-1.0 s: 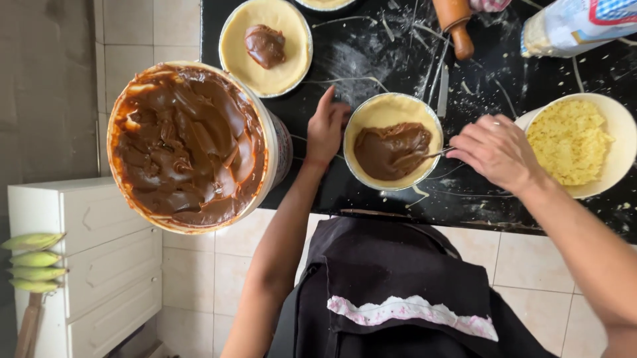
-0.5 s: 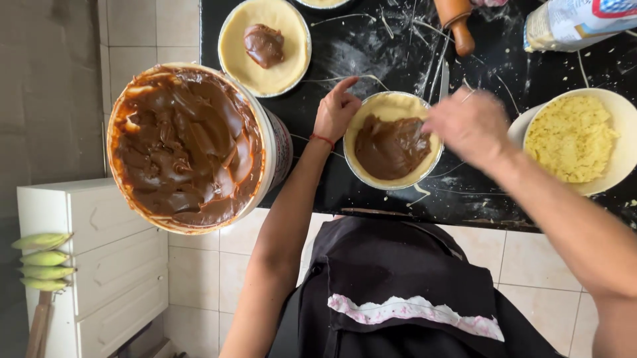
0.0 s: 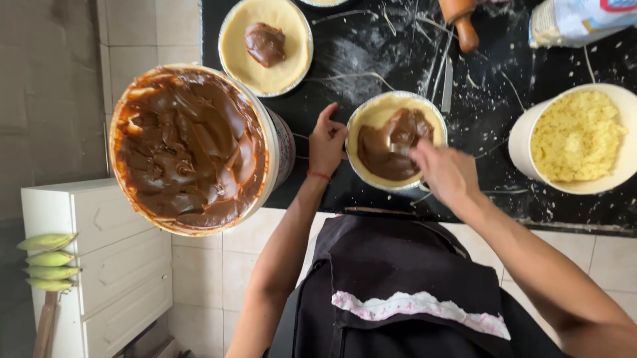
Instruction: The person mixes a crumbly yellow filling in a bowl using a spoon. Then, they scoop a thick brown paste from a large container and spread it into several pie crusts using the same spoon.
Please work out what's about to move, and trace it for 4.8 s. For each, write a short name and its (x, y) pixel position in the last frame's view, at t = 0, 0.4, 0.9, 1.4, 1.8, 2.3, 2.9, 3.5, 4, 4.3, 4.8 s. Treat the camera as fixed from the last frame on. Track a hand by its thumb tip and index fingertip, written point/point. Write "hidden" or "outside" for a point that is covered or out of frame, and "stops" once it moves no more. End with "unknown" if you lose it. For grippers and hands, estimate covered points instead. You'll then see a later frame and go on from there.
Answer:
metal spoon: (406, 151) (430, 137) (413, 163) (408, 150) (398, 150) (415, 155) (430, 127) (406, 159) (422, 173) (411, 167) (442, 131)
left hand: (342, 130)/(334, 105) (346, 165)/(330, 140) (353, 176)/(327, 147) (350, 154)/(332, 124) (350, 151)/(329, 121) (350, 149)/(332, 118) (348, 149)/(326, 119) (348, 149)/(325, 118) (346, 147)/(324, 116) (346, 148)/(325, 114) (347, 160)/(324, 127)
right hand: (412, 151)/(425, 158) (448, 157)/(444, 142) (420, 185)/(406, 172) (427, 155)/(409, 149) (416, 163)/(409, 158) (437, 152)/(418, 151) (450, 144)/(441, 135) (422, 159)/(415, 154) (446, 176)/(433, 169) (438, 166)/(415, 160) (467, 137)/(458, 129)

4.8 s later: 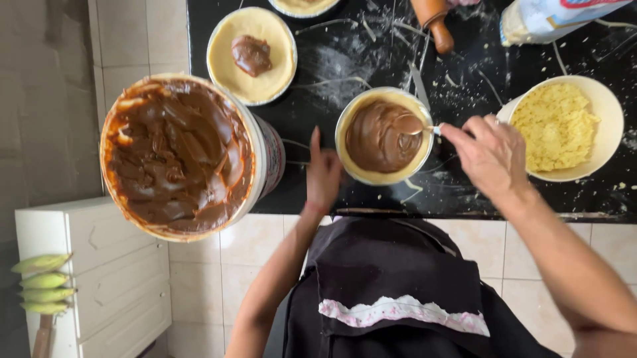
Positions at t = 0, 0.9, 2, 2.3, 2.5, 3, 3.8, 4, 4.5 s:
metal spoon: (428, 128) (393, 161) (397, 145) (393, 132) (393, 136) (383, 149) (413, 140) (408, 145) (380, 133)
left hand: (340, 162)/(315, 131) (339, 153)/(318, 126) (337, 144)/(322, 122) (343, 169)/(327, 147) (344, 168)/(327, 144) (335, 160)/(320, 140) (332, 151)/(315, 131) stops
right hand: (453, 132)/(443, 125) (412, 172)/(398, 162) (429, 154)/(411, 146) (415, 143)/(400, 137) (411, 143)/(402, 137) (412, 145)/(395, 144) (444, 129)/(419, 130) (426, 136)/(413, 135) (398, 120)/(387, 121)

